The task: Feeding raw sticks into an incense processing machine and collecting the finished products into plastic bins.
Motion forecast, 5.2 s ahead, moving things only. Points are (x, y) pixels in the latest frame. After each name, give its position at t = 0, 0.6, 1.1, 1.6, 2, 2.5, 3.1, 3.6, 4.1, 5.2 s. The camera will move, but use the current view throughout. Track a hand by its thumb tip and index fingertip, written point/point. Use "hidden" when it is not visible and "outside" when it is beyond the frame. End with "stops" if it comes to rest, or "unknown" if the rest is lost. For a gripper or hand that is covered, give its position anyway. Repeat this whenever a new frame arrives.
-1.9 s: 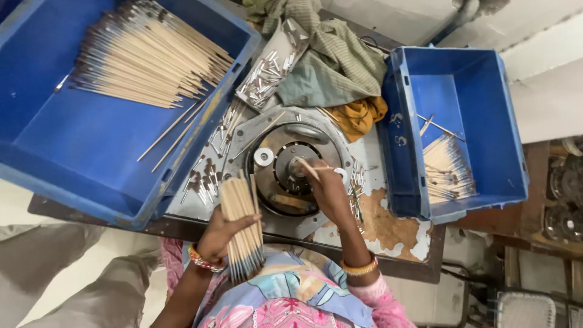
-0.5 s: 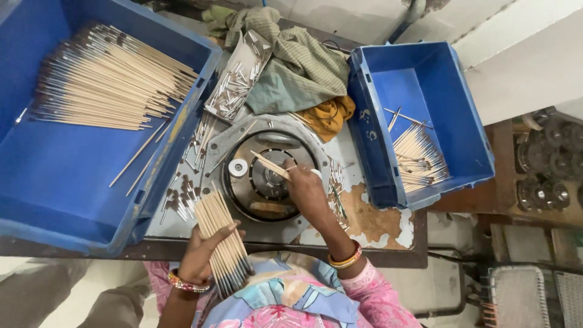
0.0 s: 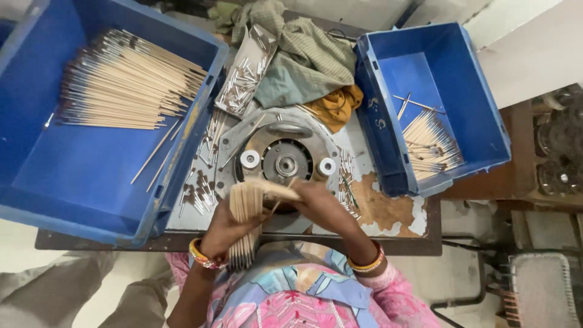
large bundle of wooden sticks: (244, 221) (236, 227) (234, 229) (242, 217) (235, 222) (239, 216) (240, 222) stops
small bunch of wooden sticks: (278, 190) (292, 166) (284, 156) (257, 200) (286, 150) (279, 182) (294, 162) (286, 154) (264, 197) (285, 154)
left hand: (261, 218)/(258, 195) (248, 219)/(243, 207) (239, 209)/(240, 203) (259, 215)/(256, 201) (244, 207)/(244, 201) (257, 211)/(249, 195) (255, 214)/(248, 205) (244, 212)/(244, 202) (260, 219)/(258, 203) (247, 201)/(249, 195)
right hand: (290, 200)/(288, 195) (286, 173)/(281, 169) (298, 163)/(294, 154) (280, 206)/(272, 191) (301, 160)/(298, 148) (289, 195)/(289, 186) (289, 171)/(281, 161) (302, 163)/(297, 152) (278, 205)/(276, 197) (301, 164)/(299, 156)

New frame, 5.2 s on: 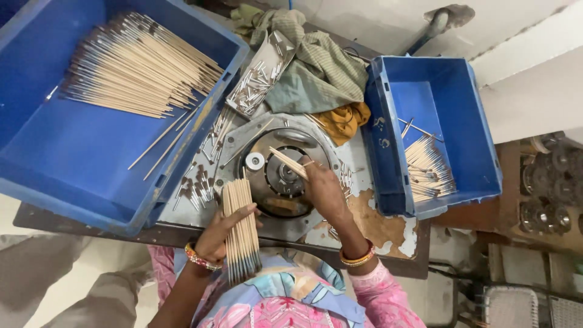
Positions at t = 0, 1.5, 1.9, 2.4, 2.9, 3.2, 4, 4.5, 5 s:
large bundle of wooden sticks: (240, 229) (229, 217) (228, 236) (237, 222) (236, 227) (231, 215) (228, 217) (232, 227) (232, 235)
small bunch of wooden sticks: (291, 164) (313, 169) (282, 169) (298, 168) (285, 177) (313, 164) (307, 166) (286, 177) (282, 171)
left hand: (251, 208)/(252, 202) (246, 212)/(240, 199) (240, 228)/(236, 218) (254, 216)/(250, 206) (252, 223)/(250, 211) (250, 209)/(248, 205) (246, 208)/(243, 203) (249, 225)/(244, 209) (241, 219)/(237, 210)
right hand: (306, 175)/(305, 167) (303, 184)/(306, 179) (292, 176)/(290, 164) (309, 180)/(309, 164) (283, 189)/(282, 179) (317, 176)/(318, 165) (303, 174)/(305, 169) (282, 186)/(281, 178) (299, 185)/(298, 161)

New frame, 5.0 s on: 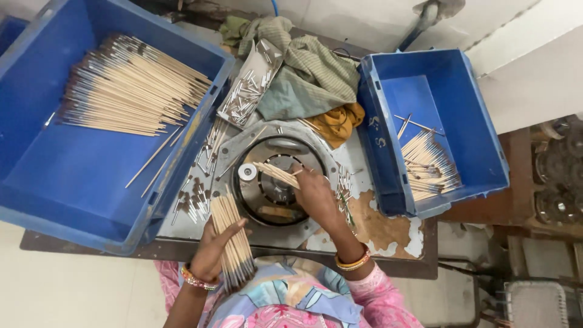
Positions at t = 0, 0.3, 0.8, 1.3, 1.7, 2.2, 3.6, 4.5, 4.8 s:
large bundle of wooden sticks: (232, 240) (231, 231) (234, 238) (243, 221) (233, 239) (234, 226) (233, 227) (239, 223) (230, 215)
small bunch of wooden sticks: (280, 175) (283, 178) (280, 173) (272, 207) (282, 172) (303, 185) (285, 176) (287, 177) (309, 167)
left hand: (241, 223)/(237, 215) (247, 227)/(245, 214) (241, 220)/(240, 215) (260, 226)/(260, 210) (242, 227)/(243, 222) (253, 216)/(250, 210) (249, 221)/(246, 209) (257, 222)/(254, 212) (246, 209)/(243, 202)
right hand: (297, 188)/(295, 165) (289, 187)/(289, 176) (300, 183)/(293, 163) (274, 216)/(280, 207) (295, 179)/(293, 167) (296, 201)/(296, 189) (284, 181)/(284, 169) (284, 186)/(287, 177) (309, 180)/(313, 171)

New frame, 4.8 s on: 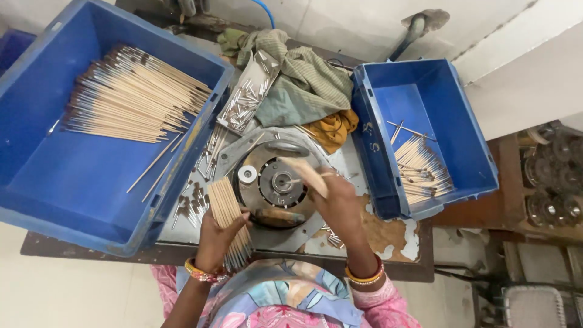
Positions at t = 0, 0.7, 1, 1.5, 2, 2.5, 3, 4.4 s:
large bundle of wooden sticks: (230, 223) (242, 222) (236, 240) (245, 226) (237, 242) (237, 236) (241, 235) (232, 226)
small bunch of wooden sticks: (308, 176) (277, 206) (287, 179) (271, 214) (289, 179) (286, 186) (307, 184) (426, 190)
left hand: (246, 217)/(243, 211) (257, 232)/(260, 217) (246, 227)/(248, 218) (260, 234)/(259, 219) (247, 235)/(247, 227) (251, 229)/(249, 220) (256, 233)/(255, 225) (245, 216)/(236, 210)
right hand: (308, 188)/(312, 180) (275, 218)/(280, 207) (302, 190)/(300, 169) (271, 224)/(267, 207) (295, 187)/(296, 176) (302, 193)/(298, 178) (297, 199)/(292, 196) (431, 193)/(433, 188)

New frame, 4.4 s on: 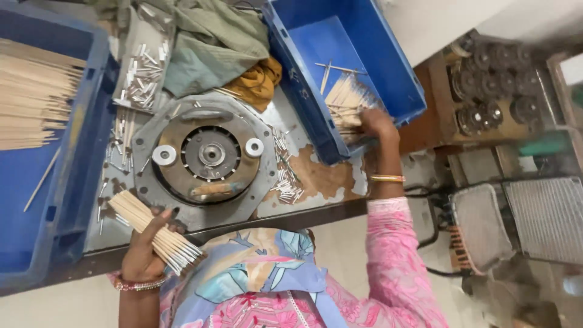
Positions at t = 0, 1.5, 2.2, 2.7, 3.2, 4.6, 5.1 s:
large bundle of wooden sticks: (156, 231) outside outside outside (173, 257) (160, 262) (162, 256)
small bunch of wooden sticks: hidden hidden hidden hidden hidden (211, 158) (196, 169)
left hand: (167, 216)/(156, 213) outside outside outside (181, 230)/(172, 211) (164, 245)/(155, 228) (166, 234)/(160, 221)
right hand: (358, 127)/(359, 121) (309, 129)/(324, 130) (305, 129)/(321, 129) (303, 149)/(306, 136) (136, 229)/(128, 216) (202, 166)/(198, 163) (227, 168)/(214, 160)

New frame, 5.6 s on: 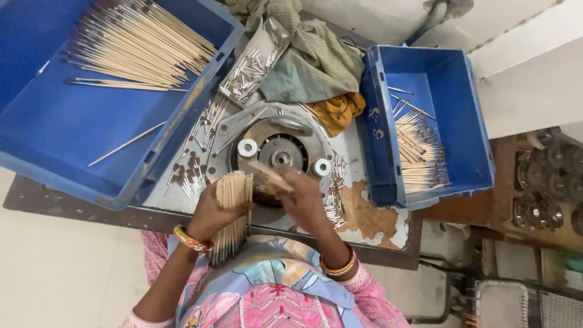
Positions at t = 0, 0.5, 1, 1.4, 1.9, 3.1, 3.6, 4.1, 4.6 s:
large bundle of wooden sticks: (232, 214) (225, 227) (242, 224) (241, 220) (228, 212) (225, 223) (230, 218) stops
small bunch of wooden sticks: (271, 176) (290, 158) (296, 181) (322, 175) (323, 178) (300, 163) (274, 179) (303, 164) (290, 157)
left hand: (252, 207)/(246, 186) (234, 209)/(232, 199) (261, 219)/(257, 192) (257, 208)/(257, 197) (241, 197)/(236, 183) (239, 206)/(238, 194) (248, 212)/(243, 193) (241, 206)/(237, 193) (239, 204)/(235, 194)
right hand: (285, 172)/(279, 172) (297, 170)/(297, 160) (292, 185)/(292, 182) (306, 183)/(305, 181) (316, 173)/(311, 178) (313, 170)/(310, 164) (277, 184)/(273, 180) (306, 174)/(304, 168) (297, 166)/(298, 157)

